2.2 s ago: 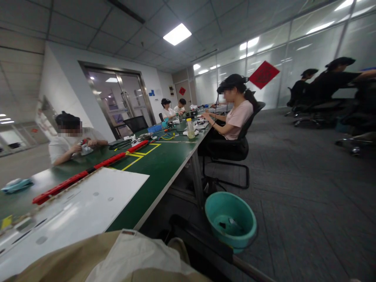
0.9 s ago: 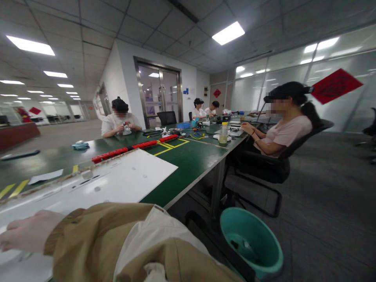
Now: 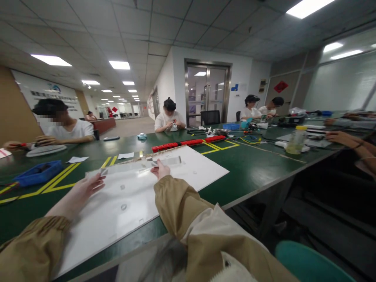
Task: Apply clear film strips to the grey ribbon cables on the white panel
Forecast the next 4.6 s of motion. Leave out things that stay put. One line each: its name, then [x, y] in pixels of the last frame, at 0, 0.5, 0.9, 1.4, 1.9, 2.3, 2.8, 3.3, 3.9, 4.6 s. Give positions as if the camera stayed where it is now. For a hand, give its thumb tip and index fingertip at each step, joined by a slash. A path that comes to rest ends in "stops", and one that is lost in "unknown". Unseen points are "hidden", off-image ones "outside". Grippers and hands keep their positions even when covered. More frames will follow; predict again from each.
grey flat ribbon cable: [141, 165] [135, 165] [133, 165] [135, 167] [135, 169] [136, 171] [140, 169] [139, 170] [140, 169] [136, 169]
left hand: [93, 178]/[96, 176] [99, 177]/[99, 177] [96, 173]/[96, 176] [109, 182]/[107, 178] [106, 176]/[108, 174] [108, 180]/[110, 178] [100, 172]/[111, 173] [109, 180]/[112, 176] [109, 179]/[108, 180] [100, 175]/[105, 170]
right hand: [155, 158]/[156, 163] [152, 159]/[152, 166] [150, 158]/[151, 166] [146, 165]/[147, 169] [146, 166]/[147, 169] [147, 166]/[148, 170] [151, 165]/[152, 168] [147, 167]/[148, 170] [152, 163]/[153, 165] [151, 168]/[148, 166]

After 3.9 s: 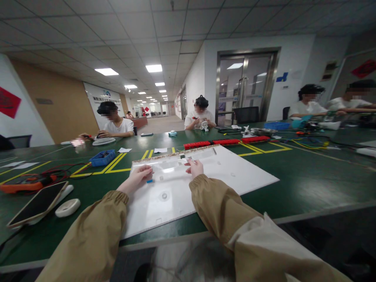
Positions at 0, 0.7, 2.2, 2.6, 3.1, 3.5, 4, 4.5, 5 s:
grey flat ribbon cable: [177, 164] [174, 164] [165, 166] stops
left hand: [153, 169]/[152, 170] [147, 165]/[150, 161] [147, 163]/[143, 169] [148, 163]/[144, 168] [146, 162]/[144, 164] [146, 163]/[146, 161] [147, 165]/[148, 164] stops
right hand: [189, 160]/[189, 162] [187, 164]/[184, 162] [179, 163]/[180, 167] [180, 166]/[178, 162] [180, 165]/[177, 163] [181, 164]/[177, 162] stops

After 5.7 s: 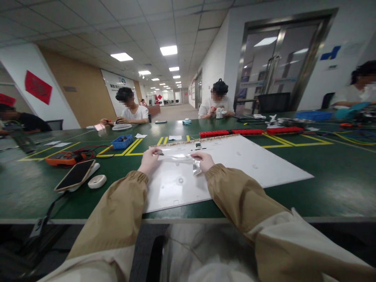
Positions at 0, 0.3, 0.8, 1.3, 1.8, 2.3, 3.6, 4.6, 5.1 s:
left hand: [158, 154]/[161, 152] [161, 159]/[165, 158] [164, 159]/[167, 159] [164, 159]/[167, 159] [165, 160]/[168, 160] [165, 160]/[168, 160] [168, 161]/[171, 160] stops
right hand: [194, 160]/[190, 156] [196, 162]/[189, 160] [194, 163]/[188, 162] [195, 162]/[188, 160] [187, 165]/[185, 162] [188, 165]/[185, 163] [194, 162]/[190, 163] [195, 163]/[192, 154] [193, 165]/[191, 154]

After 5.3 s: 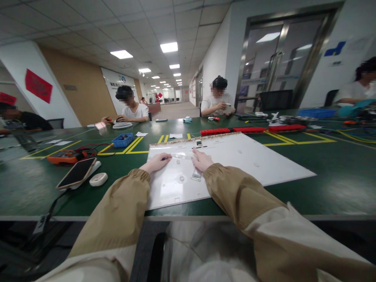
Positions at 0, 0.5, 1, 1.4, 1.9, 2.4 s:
right hand: [194, 161]/[192, 149] [190, 157]/[193, 150] [194, 151]/[193, 157] [195, 151]/[193, 154] [195, 152]/[194, 156] [192, 153]/[191, 154]

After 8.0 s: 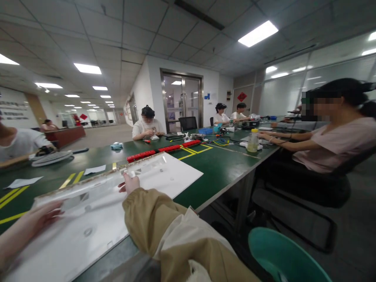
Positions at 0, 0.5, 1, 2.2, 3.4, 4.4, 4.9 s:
left hand: [58, 205]/[63, 204] [61, 204]/[65, 199] [65, 195]/[75, 196] [72, 205]/[71, 212] [72, 201]/[81, 197] [77, 202]/[76, 200] [70, 198]/[70, 197]

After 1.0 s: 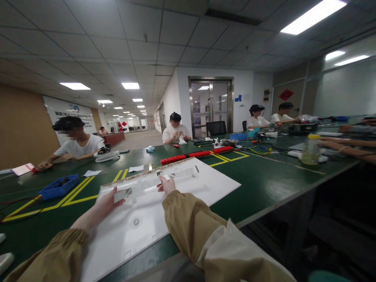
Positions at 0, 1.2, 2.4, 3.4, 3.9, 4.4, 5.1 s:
left hand: [118, 188]/[124, 190] [126, 197]/[124, 203] [125, 194]/[130, 191] [128, 195]/[126, 194] [123, 191]/[123, 190] [124, 192]/[121, 193] [127, 195]/[129, 185]
right hand: [160, 177]/[159, 181] [161, 178]/[159, 183] [161, 177]/[159, 183] [156, 180]/[156, 184] stops

